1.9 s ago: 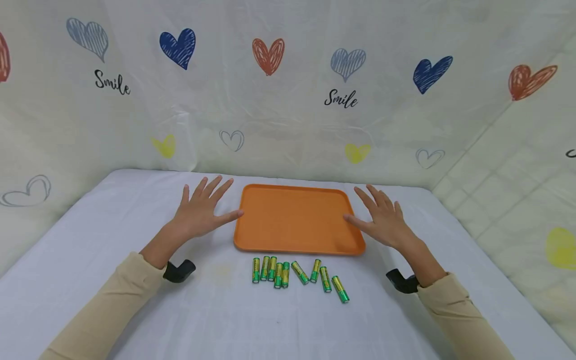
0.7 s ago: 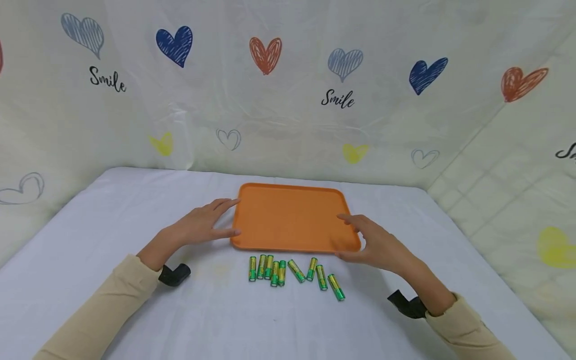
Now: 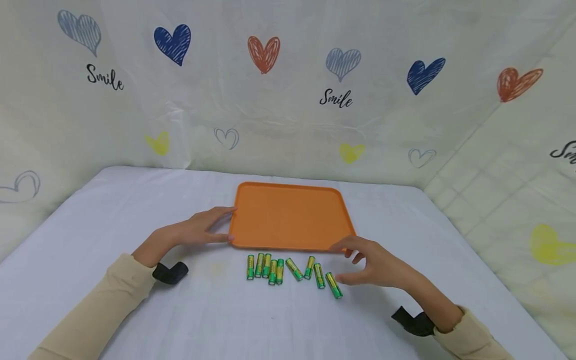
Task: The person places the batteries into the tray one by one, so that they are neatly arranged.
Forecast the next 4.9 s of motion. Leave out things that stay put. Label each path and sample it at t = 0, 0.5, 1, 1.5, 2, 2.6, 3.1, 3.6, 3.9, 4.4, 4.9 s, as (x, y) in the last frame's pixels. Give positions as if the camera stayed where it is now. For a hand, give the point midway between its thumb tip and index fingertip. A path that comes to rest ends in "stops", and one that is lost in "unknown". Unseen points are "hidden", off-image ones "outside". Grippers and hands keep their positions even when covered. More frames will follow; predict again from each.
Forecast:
green and yellow battery: (334, 285) (334, 285) (334, 286) (335, 285) (329, 278) (321, 269) (311, 253) (300, 232) (294, 225) (283, 216) (280, 206)
right hand: (341, 266) (338, 283) (338, 289) (340, 288) (334, 280) (326, 270) (317, 256) (307, 234) (301, 226) (290, 217) (286, 207)

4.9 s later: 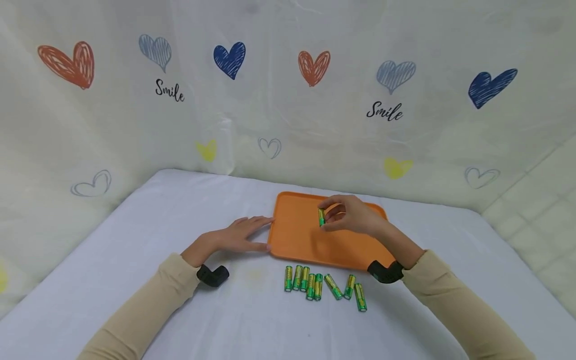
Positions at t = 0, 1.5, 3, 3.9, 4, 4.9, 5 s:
green and yellow battery: (321, 218) (287, 227) (277, 226) stops
right hand: (328, 219) (293, 227) (286, 224) (296, 229) (295, 232) (310, 259) (313, 263)

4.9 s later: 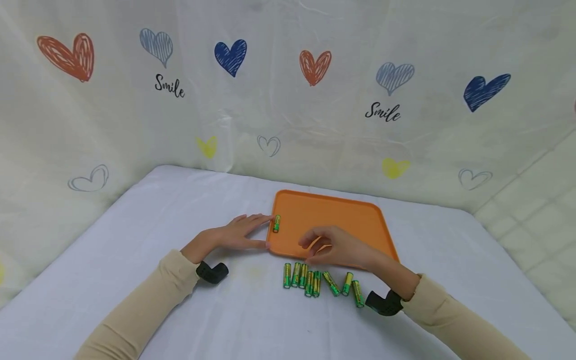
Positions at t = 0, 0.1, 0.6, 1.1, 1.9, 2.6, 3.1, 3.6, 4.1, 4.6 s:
green and yellow battery: (331, 284) (331, 284) (331, 284) (331, 284) (330, 284) (327, 279) (326, 266) (317, 249) (313, 235) (307, 226)
right hand: (310, 256) (314, 259) (329, 274) (336, 283) (336, 286) (334, 281) (334, 267) (326, 250) (320, 235) (315, 227)

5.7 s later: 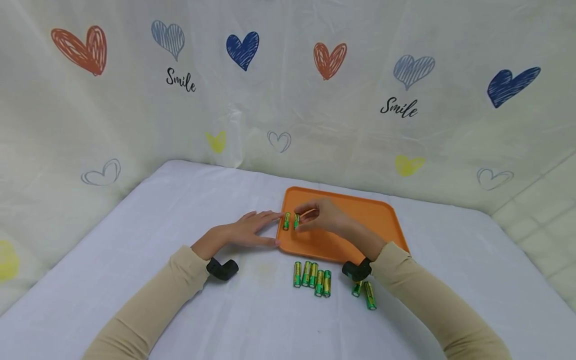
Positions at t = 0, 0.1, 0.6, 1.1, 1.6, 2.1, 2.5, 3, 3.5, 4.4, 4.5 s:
right hand: (302, 221) (302, 222) (299, 221) (299, 220) (303, 219) (309, 225) (315, 231) (323, 243) (331, 260) (338, 282) (338, 283)

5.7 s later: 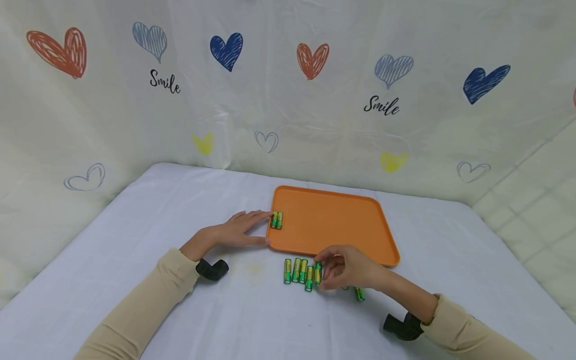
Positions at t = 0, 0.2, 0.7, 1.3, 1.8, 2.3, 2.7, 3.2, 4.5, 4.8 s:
green and yellow battery: (318, 273) (319, 268) (317, 256) (312, 244) (308, 236) (301, 229) (295, 224) (290, 220) (284, 221) (285, 221)
right hand: (326, 277) (327, 272) (326, 260) (322, 246) (316, 238) (308, 230) (303, 224) (298, 219) stops

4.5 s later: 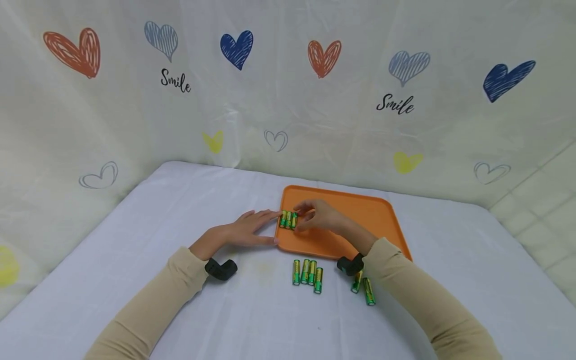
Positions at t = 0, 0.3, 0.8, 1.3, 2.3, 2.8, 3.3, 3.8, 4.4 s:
green and yellow battery: (319, 280) (319, 280) (319, 280) (319, 280) (319, 280) (319, 280) (319, 280) (318, 277) (315, 260)
right hand: (303, 220) (305, 221) (309, 223) (311, 231) (325, 268) (327, 282) (327, 284) (327, 281) (323, 264)

